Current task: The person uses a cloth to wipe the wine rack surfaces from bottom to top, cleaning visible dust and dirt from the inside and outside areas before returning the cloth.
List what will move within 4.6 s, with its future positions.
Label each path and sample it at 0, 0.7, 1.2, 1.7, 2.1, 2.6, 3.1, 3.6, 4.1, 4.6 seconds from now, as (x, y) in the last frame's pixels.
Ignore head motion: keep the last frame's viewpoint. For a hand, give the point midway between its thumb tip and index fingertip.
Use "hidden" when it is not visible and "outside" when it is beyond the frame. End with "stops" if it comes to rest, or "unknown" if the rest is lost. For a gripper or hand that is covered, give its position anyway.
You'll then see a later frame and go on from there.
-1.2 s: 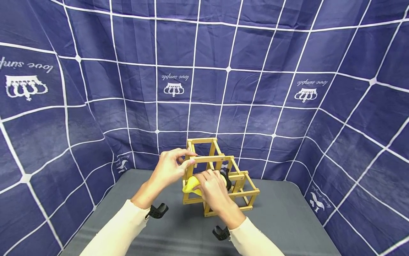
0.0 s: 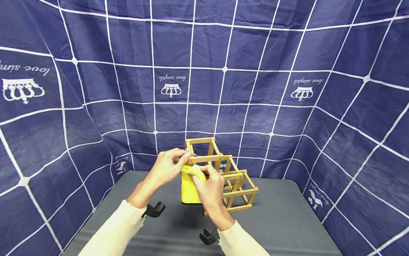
yellow cloth with dark backing: (191, 184) (233, 168) (219, 176) (220, 177) (230, 166) (199, 159) (208, 159) (224, 164) (245, 174) (263, 180)
left hand: (189, 157) (191, 160) (192, 159) (191, 159) (190, 158) (185, 155) (187, 158) (186, 158) (182, 154) (231, 182)
right hand: (191, 174) (241, 159) (217, 166) (219, 167) (231, 159) (193, 161) (204, 160) (225, 160) (248, 166) (267, 171)

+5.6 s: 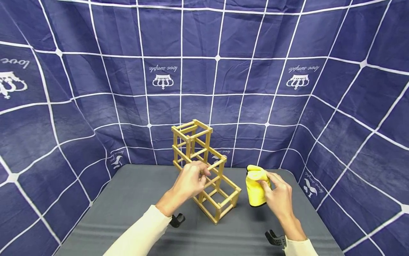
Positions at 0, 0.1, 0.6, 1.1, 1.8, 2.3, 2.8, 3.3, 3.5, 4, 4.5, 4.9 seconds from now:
yellow cloth with dark backing: (256, 186) (254, 188) (241, 194) (227, 205) (197, 212) (193, 225) (194, 225) (218, 225) (235, 214) (218, 223) (225, 226) (206, 223)
left hand: (204, 178) (198, 177) (187, 170) (188, 207) stops
right hand: (261, 178) (259, 180) (244, 187) (224, 199) (194, 218) (190, 221) (192, 220) (217, 221) (233, 212) (215, 218) (220, 223) (203, 223)

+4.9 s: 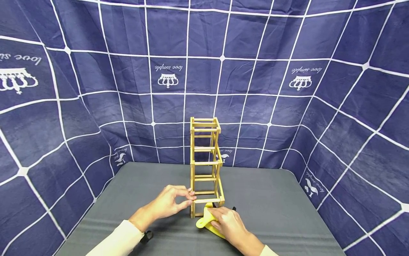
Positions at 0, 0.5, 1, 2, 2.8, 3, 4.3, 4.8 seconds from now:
yellow cloth with dark backing: (210, 220) (199, 221) (222, 204) (204, 202) (222, 190) (222, 191) (197, 194) (196, 191)
right hand: (207, 220) (193, 223) (219, 200) (201, 203) (216, 188) (218, 189) (188, 193) (190, 187)

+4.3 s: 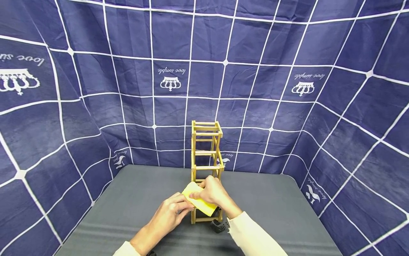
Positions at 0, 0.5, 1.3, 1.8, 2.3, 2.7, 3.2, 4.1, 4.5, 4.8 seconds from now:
yellow cloth with dark backing: (199, 199) (198, 196) (208, 167) (209, 169) (225, 160) (217, 160) (219, 161) (198, 160) (199, 163) (196, 160)
left hand: (190, 212) (191, 211) (197, 211) (197, 211) (198, 212) (199, 212) (199, 212) (201, 214) stops
right hand: (190, 198) (191, 191) (203, 167) (203, 170) (221, 150) (214, 158) (218, 158) (193, 154) (192, 162) (191, 158)

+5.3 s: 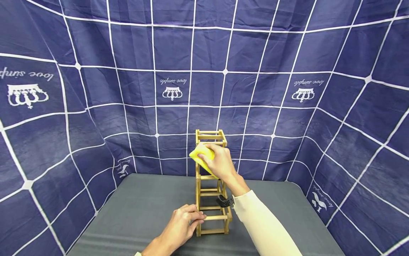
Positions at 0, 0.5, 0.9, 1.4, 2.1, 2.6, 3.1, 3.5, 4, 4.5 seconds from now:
yellow cloth with dark backing: (203, 157) (199, 147) (201, 156) (218, 145) (217, 145) (224, 155) (221, 159) (225, 158) (254, 166) (272, 199)
right hand: (198, 152) (196, 149) (200, 154) (216, 140) (214, 144) (226, 146) (222, 157) (225, 152) (254, 156) (270, 195)

